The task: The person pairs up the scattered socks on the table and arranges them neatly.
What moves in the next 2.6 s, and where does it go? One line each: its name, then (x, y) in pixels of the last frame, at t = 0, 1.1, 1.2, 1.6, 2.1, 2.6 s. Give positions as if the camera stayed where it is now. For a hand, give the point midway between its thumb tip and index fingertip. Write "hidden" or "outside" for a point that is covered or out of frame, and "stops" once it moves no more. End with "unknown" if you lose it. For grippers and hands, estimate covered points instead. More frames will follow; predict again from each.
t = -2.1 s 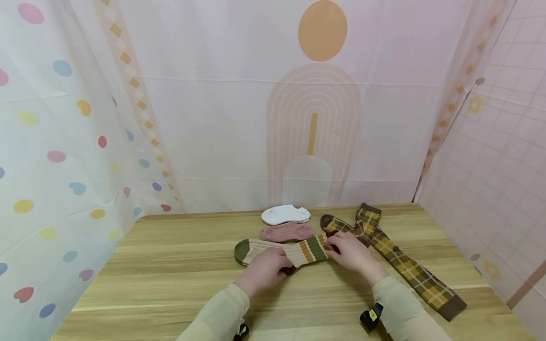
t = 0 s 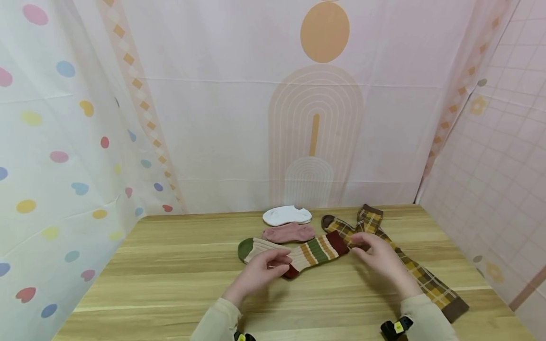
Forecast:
left hand: (277, 258) (279, 262) (280, 264) (282, 275) (282, 281) unknown

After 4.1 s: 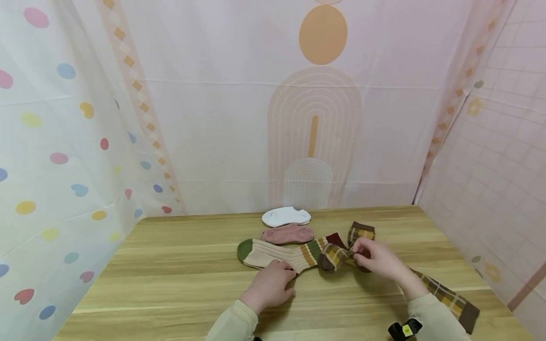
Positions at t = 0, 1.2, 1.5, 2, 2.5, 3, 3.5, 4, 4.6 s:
brown and yellow plaid sock: (352, 254) (354, 267) stops
left hand: (283, 282) (292, 268) (301, 268) (303, 269) (304, 273) (303, 281) stops
right hand: (341, 253) (345, 250) (348, 238) (350, 230) (350, 225) (349, 221) (346, 222) (347, 225) (350, 226)

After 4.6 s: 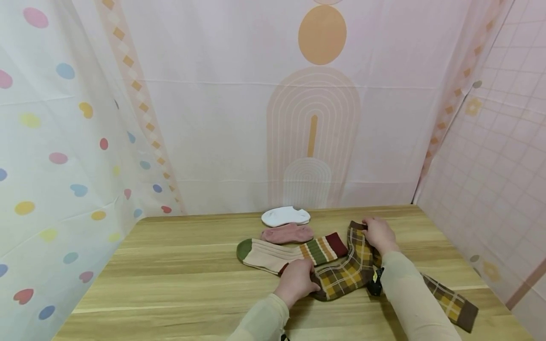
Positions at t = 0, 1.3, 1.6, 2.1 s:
right hand: (349, 225) (364, 221) (368, 220) unknown

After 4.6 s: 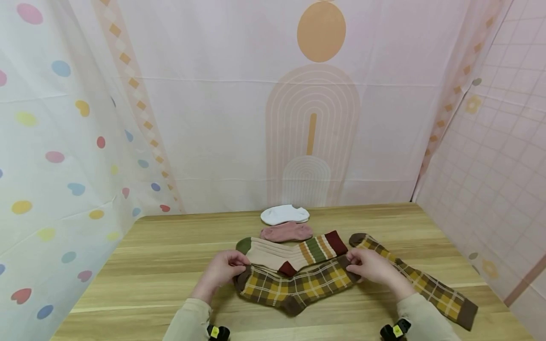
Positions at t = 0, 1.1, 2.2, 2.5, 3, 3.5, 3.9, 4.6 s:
brown and yellow plaid sock: (410, 274) (410, 274) (410, 274) (406, 274) (403, 266) (402, 259) (392, 263) (383, 276)
left hand: (234, 266) (237, 259) (270, 267) (276, 270) (279, 273) (281, 274) (283, 273) (291, 265)
right hand: (333, 265) (350, 253) (364, 262) (365, 263) (371, 252) (375, 238) (364, 242) (346, 256)

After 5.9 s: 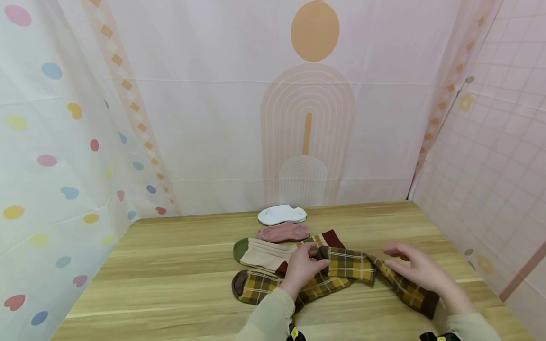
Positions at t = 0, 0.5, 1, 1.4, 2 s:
right hand: (370, 255) (384, 265) (398, 281) (400, 294) unknown

